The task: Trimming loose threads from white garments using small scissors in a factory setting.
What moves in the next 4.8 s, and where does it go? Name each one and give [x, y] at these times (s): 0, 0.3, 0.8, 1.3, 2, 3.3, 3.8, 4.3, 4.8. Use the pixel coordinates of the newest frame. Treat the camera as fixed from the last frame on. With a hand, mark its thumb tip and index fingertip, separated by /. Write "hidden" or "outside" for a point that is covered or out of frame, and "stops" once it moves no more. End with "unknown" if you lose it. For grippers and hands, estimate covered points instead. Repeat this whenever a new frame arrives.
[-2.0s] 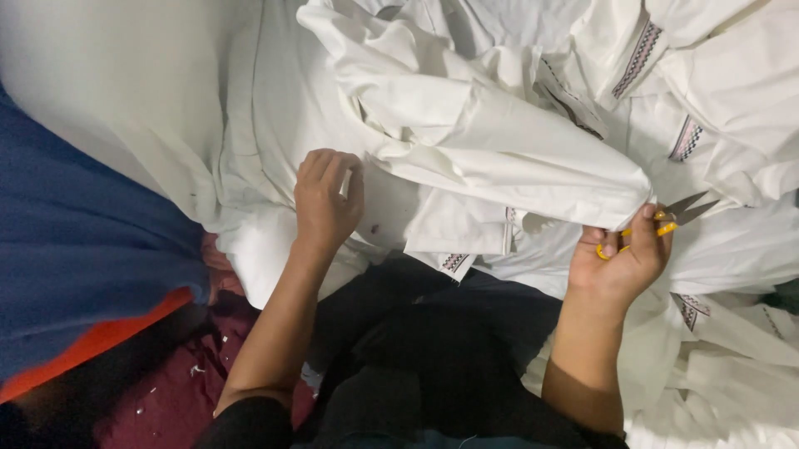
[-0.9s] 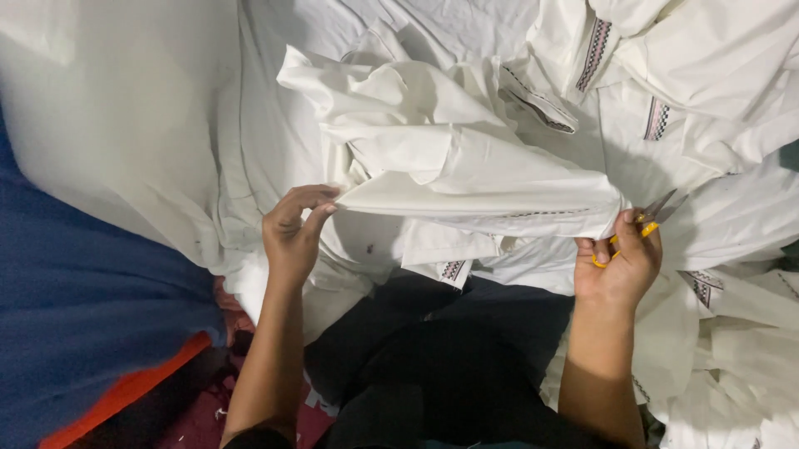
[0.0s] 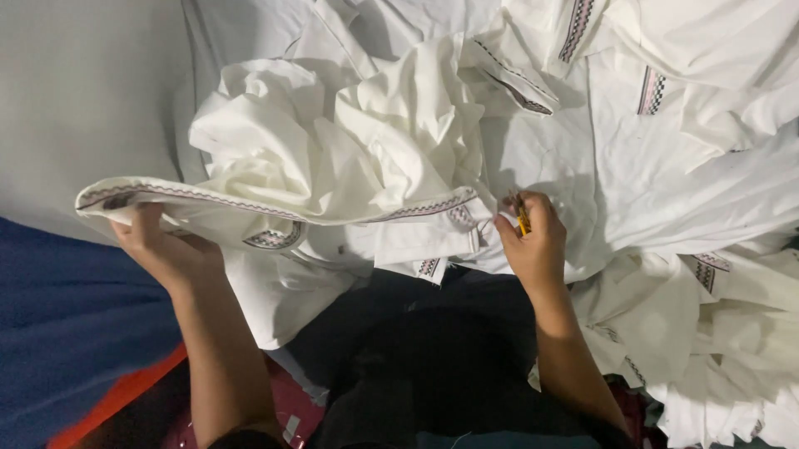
yellow-handled thread snips: [522, 217] [501, 228] [499, 225] [564, 150] [583, 125] [526, 202] [456, 135] [516, 228] [487, 160]
white shirt with patterned trim: [375, 156] [387, 167] [399, 156] [408, 180] [377, 162] [364, 155] [359, 158] [361, 153] [374, 152]
left hand: [176, 202]/[138, 180] [179, 201]/[104, 183] [391, 194]/[399, 186] [321, 217]/[319, 193] [200, 162]/[178, 132] [422, 229]/[416, 214] [352, 297]/[354, 294] [424, 176]/[422, 132] [425, 140]/[424, 137]
right hand: [491, 212]/[517, 205] [455, 244]/[476, 203] [447, 248]/[482, 209] [550, 113]/[541, 137] [560, 124]/[562, 130] [499, 200]/[510, 184] [439, 137]/[448, 118] [487, 235]/[513, 243] [456, 161]/[472, 141]

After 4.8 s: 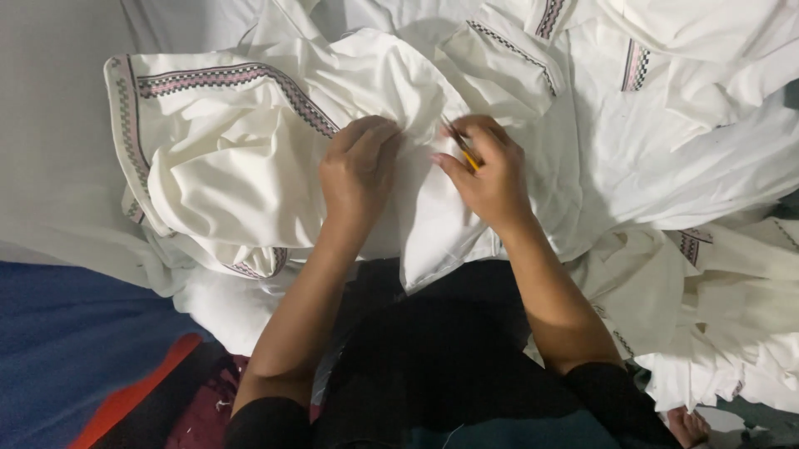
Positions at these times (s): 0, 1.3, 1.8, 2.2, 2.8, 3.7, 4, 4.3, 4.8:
yellow-handled thread snips: [464, 151] [600, 122] [599, 168] [696, 192] [568, 175] [530, 193] [539, 187] [539, 186] [506, 197]
white shirt with patterned trim: [343, 150] [383, 136] [357, 144] [349, 148] [350, 144] [341, 150] [333, 153] stops
left hand: [398, 133]/[397, 130] [303, 202]/[284, 216] [390, 180]/[377, 139] [307, 148]/[307, 144] [441, 205]/[443, 208] [445, 210]/[436, 187] [389, 190]/[386, 188] [373, 190]/[372, 185] [371, 186]/[367, 178]
right hand: [433, 153]/[448, 131] [556, 128]/[561, 115] [576, 161]/[582, 181] [695, 170]/[671, 187] [547, 161]/[552, 164] [502, 201]/[497, 191] [501, 183]/[506, 178] [511, 183]/[510, 178] [471, 209]/[481, 196]

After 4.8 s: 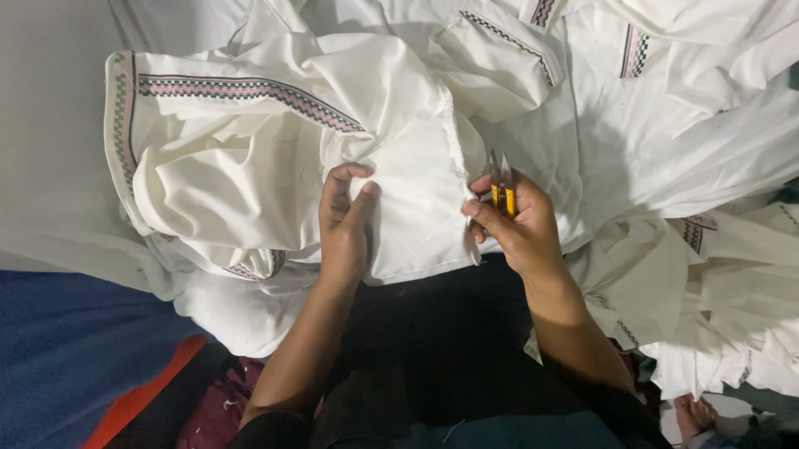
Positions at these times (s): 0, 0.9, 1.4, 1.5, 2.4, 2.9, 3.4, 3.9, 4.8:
yellow-handled thread snips: [502, 190] [551, 170] [570, 156] [493, 160] [441, 91] [429, 92] [417, 93] [439, 133] hidden
white shirt with patterned trim: [325, 150] [341, 145] [319, 145] [301, 146] [344, 165] [351, 158] [339, 145] [347, 163] [360, 171]
left hand: [365, 183]/[361, 175] [235, 182]/[231, 169] [86, 144]/[108, 133] [113, 151]/[131, 132] [198, 171]/[257, 81] [303, 171]/[305, 150] [300, 168]/[269, 126] [269, 143]/[258, 117] [300, 191]/[285, 164]
right hand: [467, 203]/[476, 189] [531, 163]/[535, 164] [546, 143]/[556, 150] [453, 166]/[472, 147] [382, 118]/[402, 87] [361, 170]/[350, 114] [346, 164]/[386, 74] [395, 186]/[386, 107] [392, 186]/[397, 169]

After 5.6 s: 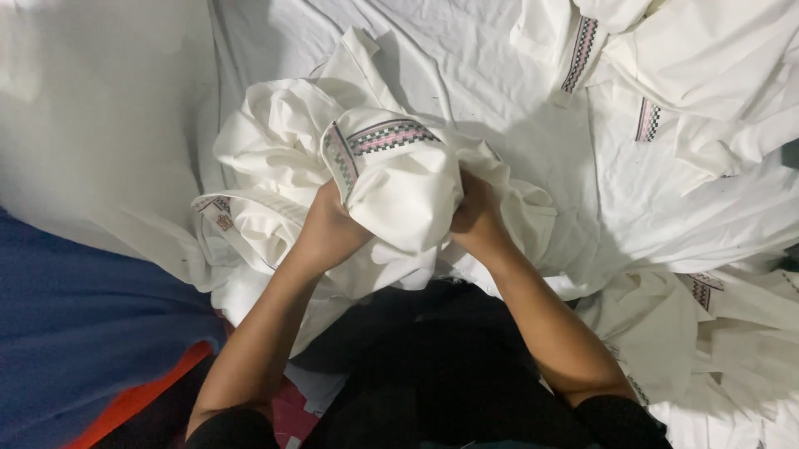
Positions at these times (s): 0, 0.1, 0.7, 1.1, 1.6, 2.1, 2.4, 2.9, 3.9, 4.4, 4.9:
yellow-handled thread snips: hidden [466, 163] [477, 156] hidden hidden hidden [478, 183] [477, 180] [475, 174] hidden hidden
left hand: [370, 193]/[358, 168] [365, 179]/[352, 155] [372, 180]/[358, 155] [377, 202]/[361, 176] [382, 207]/[364, 180] [394, 205]/[373, 176] [388, 184]/[368, 163] [366, 184]/[360, 175] [378, 180]/[373, 164] [391, 199]/[387, 176] [397, 212]/[394, 184]
right hand: [429, 204]/[432, 176] [431, 215]/[427, 170] [441, 199]/[437, 174] [416, 212]/[426, 174] [427, 199]/[438, 188] [423, 204]/[433, 186] [419, 223]/[429, 202] [425, 194]/[437, 174] [424, 204]/[432, 188] [428, 184]/[438, 165] [428, 195]/[444, 169]

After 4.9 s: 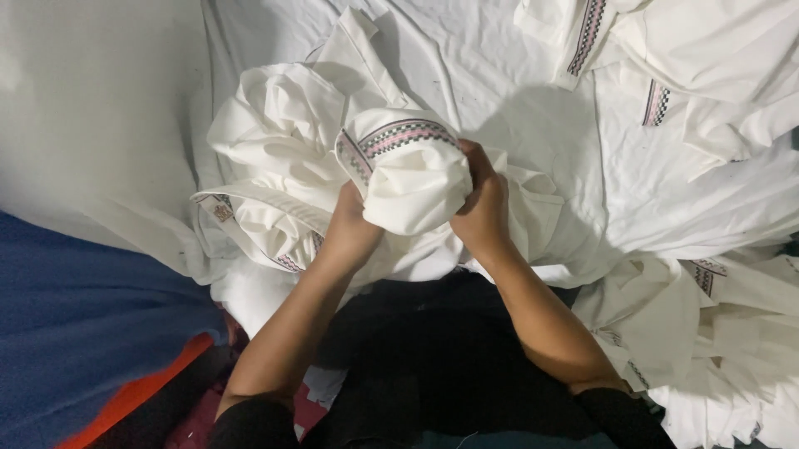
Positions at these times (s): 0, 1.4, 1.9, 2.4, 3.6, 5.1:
yellow-handled thread snips: hidden [495, 168] [743, 148] hidden [649, 238] [607, 264]
white shirt with patterned trim: [415, 187] [398, 188] [427, 152] [379, 124] [405, 146] [418, 150]
left hand: [399, 201]/[396, 171] [389, 181]/[378, 151] [217, 54]/[231, 60] outside [498, 195]/[500, 196] [542, 245]/[542, 239]
right hand: [432, 182]/[448, 156] [450, 159]/[462, 138] outside unknown

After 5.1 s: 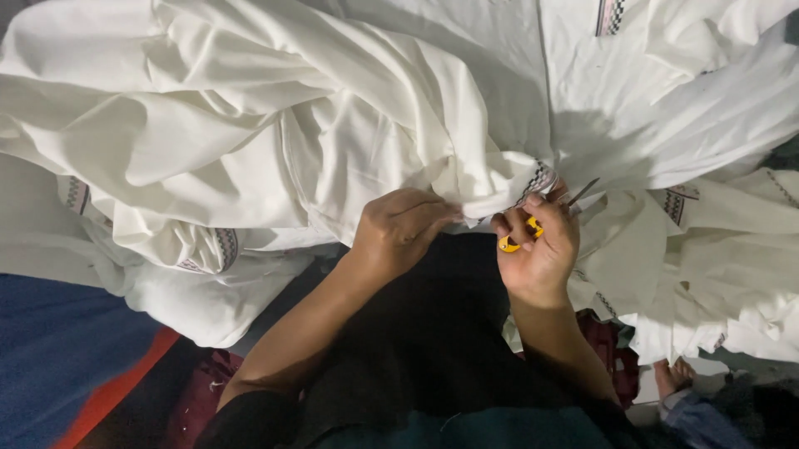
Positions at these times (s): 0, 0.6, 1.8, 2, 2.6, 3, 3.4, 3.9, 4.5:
yellow-handled thread snips: [539, 223] [552, 228] [492, 278] [474, 250] [456, 241] [446, 255] [430, 119] [399, 205] [424, 200]
white shirt with patterned trim: [293, 118] [289, 119] [254, 130] [249, 135] [236, 146] [231, 142] [234, 142] [230, 129] [226, 129]
left hand: [458, 215]/[457, 208] [421, 205]/[420, 189] [387, 245]/[385, 224] [389, 246]/[386, 219] [347, 226]/[340, 218] [303, 207]/[319, 192] [283, 221]/[312, 185] [278, 209]/[290, 180] [281, 203]/[285, 189]
right hand: [531, 205]/[534, 203] [551, 211]/[544, 223] [443, 269]/[453, 250] [430, 236]/[448, 212] [413, 239]/[434, 205] [393, 273]/[404, 236] [374, 124]/[387, 109] [344, 213]/[362, 147] [399, 198]/[391, 181]

